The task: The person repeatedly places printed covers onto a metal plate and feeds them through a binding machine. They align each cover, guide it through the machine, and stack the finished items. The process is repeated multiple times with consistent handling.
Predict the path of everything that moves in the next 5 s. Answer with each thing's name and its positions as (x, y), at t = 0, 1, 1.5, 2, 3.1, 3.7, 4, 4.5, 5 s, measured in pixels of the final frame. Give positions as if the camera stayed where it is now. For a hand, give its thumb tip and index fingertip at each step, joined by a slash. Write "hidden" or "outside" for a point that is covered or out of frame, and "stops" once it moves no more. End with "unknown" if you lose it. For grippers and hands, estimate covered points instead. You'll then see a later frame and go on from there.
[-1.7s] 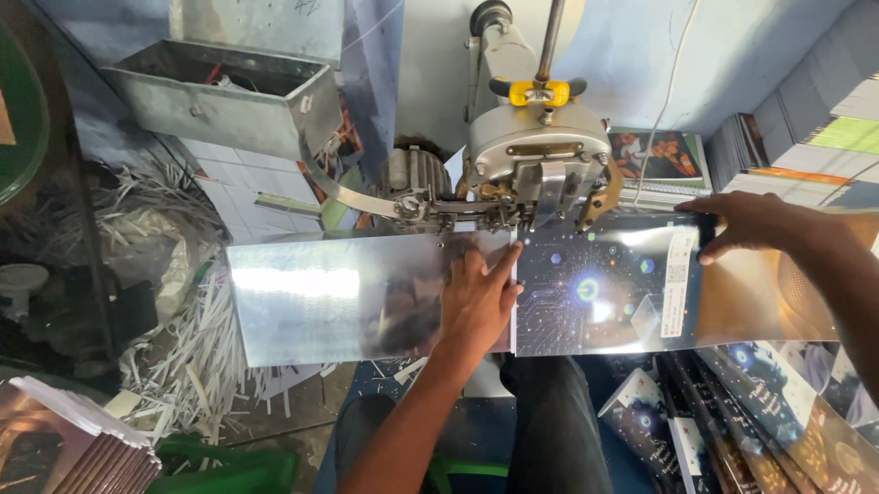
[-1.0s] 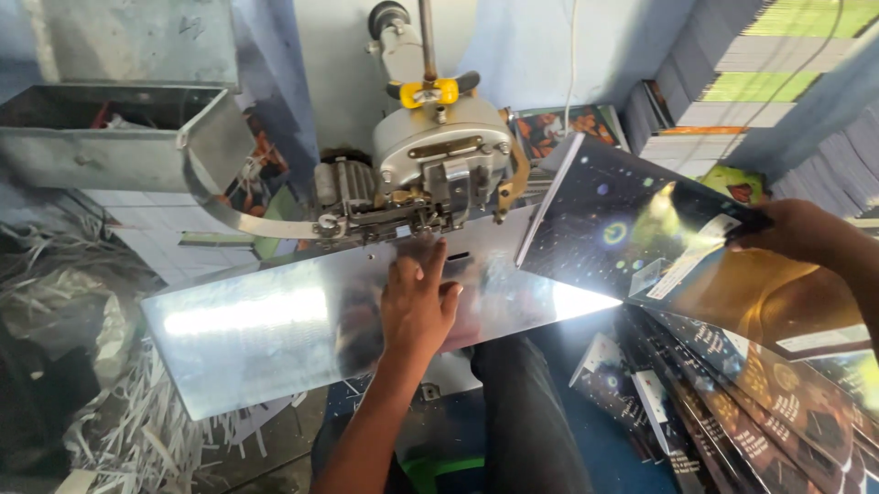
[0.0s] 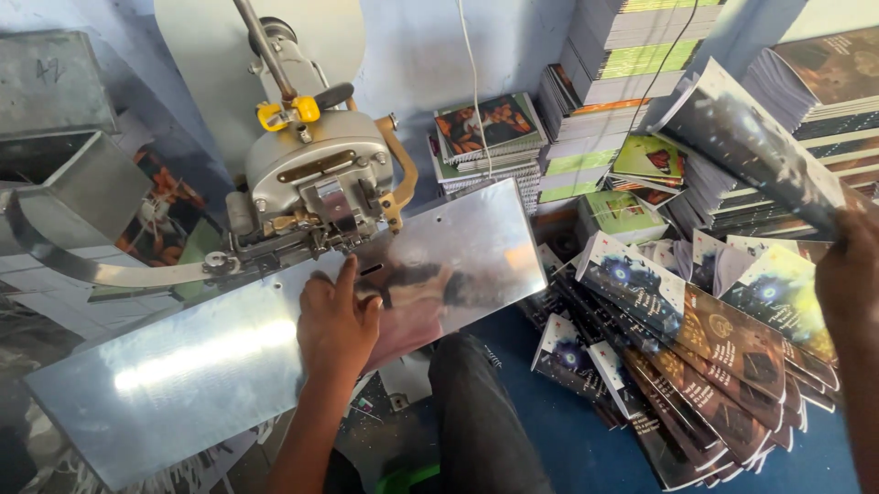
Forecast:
blue and brown printed booklet: (821, 206) (704, 313) (702, 319) (702, 319) (702, 319) hidden hidden hidden hidden
left hand: (377, 304)/(353, 259) (379, 305)/(355, 260) (359, 299)/(347, 268) (281, 327)/(296, 329) (106, 465)/(100, 459) outside outside outside outside
right hand: (841, 238)/(830, 223) (695, 285)/(702, 250) (599, 232)/(609, 188) (448, 280)/(434, 236) (185, 397)/(139, 373) (136, 402)/(96, 359) (132, 403)/(92, 360) (119, 410)/(78, 364) (108, 434)/(70, 399)

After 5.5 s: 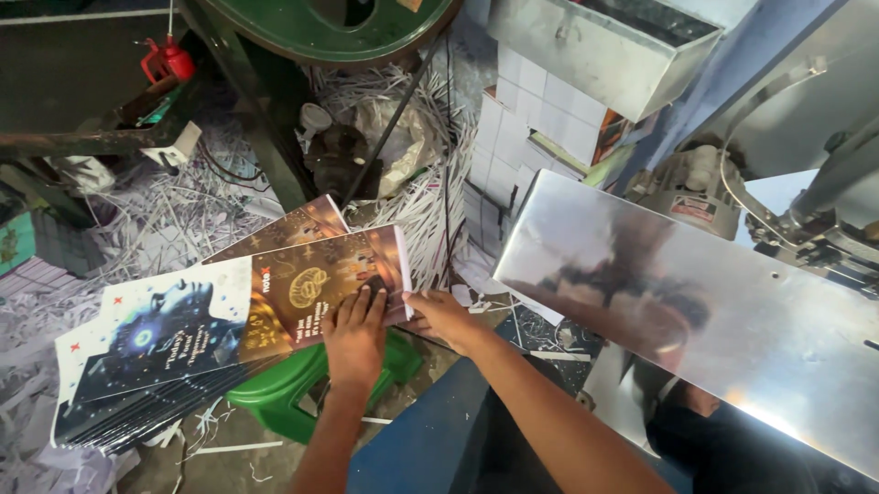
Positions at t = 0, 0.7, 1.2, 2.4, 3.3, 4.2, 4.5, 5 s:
blue and brown printed booklet: (247, 310) (259, 315) (263, 316) (299, 312) (338, 323) stops
left hand: (381, 322)/(379, 293) (355, 270)/(346, 232) (353, 272)/(346, 235) (394, 289)/(391, 249) (264, 282)/(255, 248) (221, 284)/(189, 254) (222, 293)/(210, 303) (189, 330)/(186, 339)
right hand: (408, 297)/(405, 303) (411, 309)/(408, 298) (413, 315)/(428, 286) (439, 344)/(434, 348) (492, 357)/(482, 361) (495, 359)/(486, 368) (499, 362)/(489, 370) (498, 355)/(491, 360)

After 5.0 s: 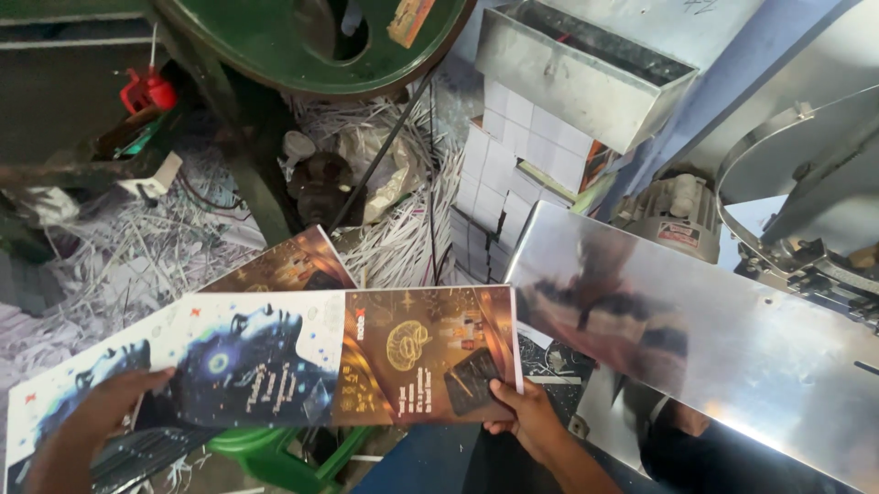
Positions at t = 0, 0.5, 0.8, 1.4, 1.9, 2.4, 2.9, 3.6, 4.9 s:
blue and brown printed booklet: (339, 357) (314, 329) (295, 319) (290, 322) (301, 258) (357, 202) (482, 233) (564, 273) (646, 306)
left hand: (170, 368)/(165, 378) (75, 377)/(78, 340) (85, 345)/(75, 313) (70, 293)/(56, 263) (45, 183)/(45, 161) (149, 106)/(136, 73) (344, 125)/(343, 102) (436, 161)/(439, 146) (505, 190)/(514, 174)
right hand: (496, 381)/(489, 387) (487, 341)/(481, 345) (509, 292)/(481, 317) (512, 309)/(499, 306) (540, 286)/(521, 272) (599, 253)/(586, 237) (691, 278)/(677, 284) (790, 322)/(786, 332) outside

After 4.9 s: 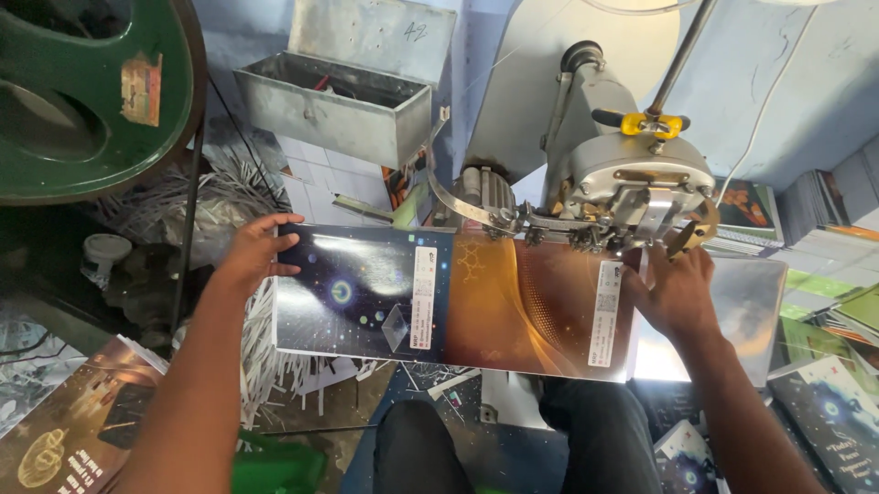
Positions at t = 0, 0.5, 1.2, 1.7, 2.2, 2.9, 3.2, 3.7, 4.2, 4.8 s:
blue and brown printed booklet: (450, 299) (457, 300) (464, 305) (493, 306) (521, 307) (565, 315) (582, 314) (584, 315) (591, 314) (636, 314)
left hand: (296, 240)/(302, 222) (305, 241)/(311, 224) (312, 243)/(318, 226) (342, 246)/(343, 223) (370, 252)/(371, 229) (408, 254)/(409, 232) (423, 257)/(423, 233) (426, 257)/(426, 233) (428, 269)/(423, 249) (467, 275)/(469, 254)
right hand: (625, 276)/(639, 238) (635, 282)/(640, 246) (642, 287)/(647, 249) (675, 283)/(680, 251) (704, 281)/(706, 248) (639, 279)/(647, 249) (636, 277)/(653, 252) (638, 277)/(650, 246) (643, 276)/(663, 252) (641, 283)/(649, 242)

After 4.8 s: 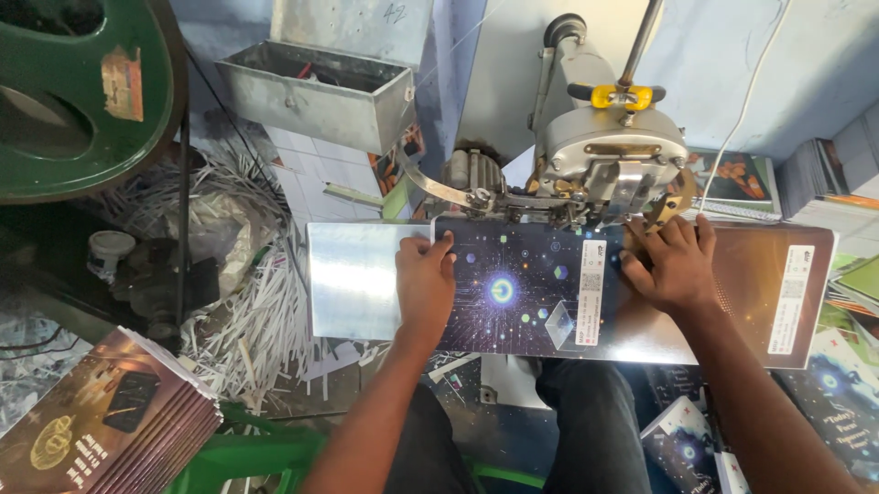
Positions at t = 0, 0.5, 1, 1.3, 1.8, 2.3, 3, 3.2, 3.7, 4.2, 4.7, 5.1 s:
blue and brown printed booklet: (621, 291) (630, 288) (662, 292) (683, 289) (693, 290) (729, 292) (762, 291) (769, 290) (774, 289) (784, 291) (803, 302) outside
left hand: (451, 258)/(452, 236) (454, 255)/(454, 234) (484, 261)/(490, 240) (500, 262)/(508, 238) (509, 262)/(517, 239) (535, 273)/(546, 241) (566, 269)/(578, 243) (569, 269)/(579, 244) (569, 273)/(579, 241) (582, 279)/(580, 241) (591, 283)/(576, 240) (585, 285)/(573, 241)
right hand: (627, 259)/(635, 218) (633, 257)/(642, 216) (605, 260)/(614, 219) (625, 257)/(633, 219) (636, 258)/(645, 219) (607, 260)/(615, 222) (637, 260)/(640, 221) (640, 261)/(642, 221) (667, 274)/(667, 223) (754, 291)/(728, 223) (796, 291)/(790, 247) outside

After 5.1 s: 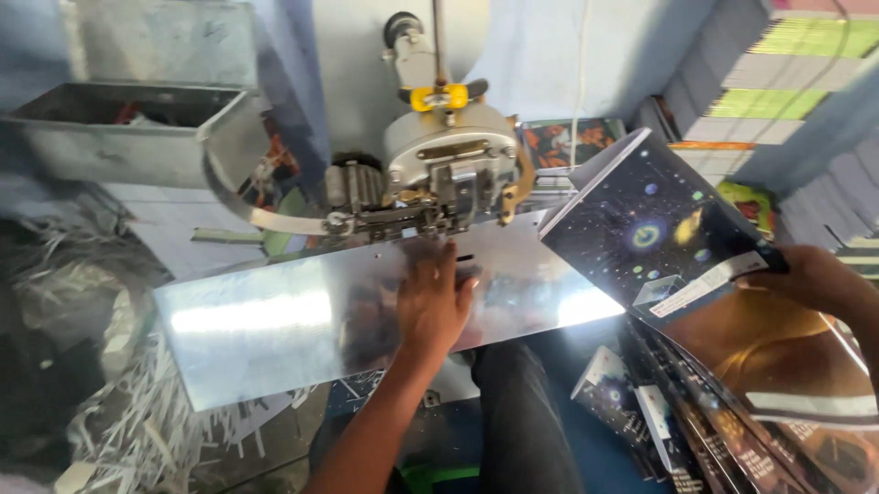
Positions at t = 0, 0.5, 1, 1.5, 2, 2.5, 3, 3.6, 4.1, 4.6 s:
blue and brown printed booklet: (721, 295) outside outside (808, 371) (856, 369) (856, 369) (856, 369) hidden hidden hidden
left hand: (473, 282)/(450, 243) (470, 282)/(449, 242) (470, 283)/(449, 244) (471, 283)/(451, 243) (469, 286)/(448, 246) (463, 290)/(446, 244) (419, 301)/(414, 299) (339, 322)/(334, 303) (234, 369)/(223, 345) (151, 449)/(136, 430)
right hand: (748, 287)/(750, 273) outside outside (756, 390)/(745, 351) (749, 341)/(769, 299) (685, 274)/(707, 231) (576, 271)/(578, 226) (428, 312)/(408, 280) (312, 327)/(285, 293) (264, 314)/(244, 273)

